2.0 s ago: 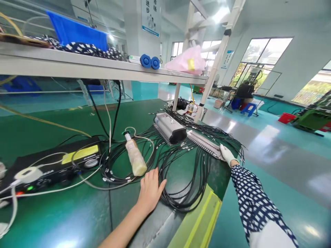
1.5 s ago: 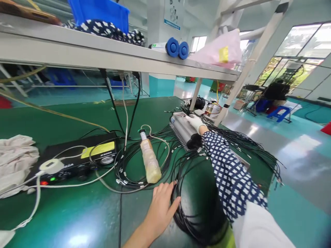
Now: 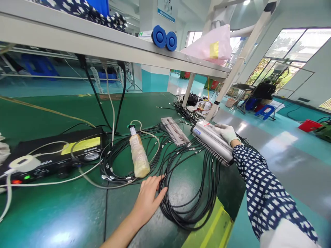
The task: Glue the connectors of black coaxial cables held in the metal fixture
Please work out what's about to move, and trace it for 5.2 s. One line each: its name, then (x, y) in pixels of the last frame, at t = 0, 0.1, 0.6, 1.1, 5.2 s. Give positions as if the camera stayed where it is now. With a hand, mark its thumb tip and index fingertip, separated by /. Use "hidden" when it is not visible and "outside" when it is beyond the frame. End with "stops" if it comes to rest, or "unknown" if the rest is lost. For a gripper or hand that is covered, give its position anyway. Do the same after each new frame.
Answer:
slotted metal fixture: (175, 131) (175, 131) (175, 131) (175, 131) outside
right hand: (214, 126)/(216, 126) (214, 127)/(216, 126) (217, 128)/(220, 127) (217, 125)/(224, 117) outside

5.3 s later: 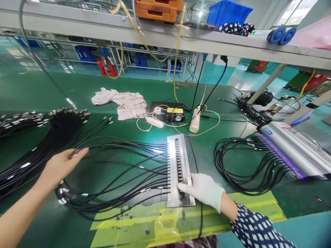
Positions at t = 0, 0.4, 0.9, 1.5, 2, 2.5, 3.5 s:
bundle of black coaxial cables: (111, 179) (115, 176) (120, 169) (120, 169) (120, 169) (115, 185) (113, 181)
left hand: (91, 147)/(80, 156) (152, 150)/(152, 143) (163, 150)/(161, 148) (163, 151)/(161, 148) (134, 168)/(140, 145) (134, 160)/(130, 160) (140, 202)/(138, 198)
right hand: (178, 186)/(187, 188) (172, 217)/(179, 202) (181, 208)/(183, 200) (179, 88)/(181, 92) (176, 109)/(177, 109) (181, 147)/(182, 141) (181, 147)/(182, 141)

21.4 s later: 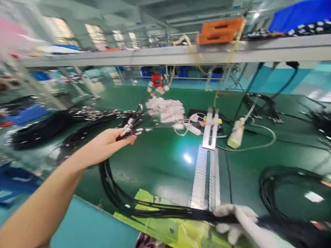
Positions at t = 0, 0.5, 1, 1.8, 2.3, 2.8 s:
bundle of black coaxial cables: (132, 193) (161, 173) (165, 171) (165, 169) (166, 169) (162, 171)
left hand: (138, 140)/(134, 145) (187, 157)/(187, 153) (184, 174)/(186, 176) (196, 162)/(196, 164) (198, 164)/(198, 166) (182, 157)/(182, 156)

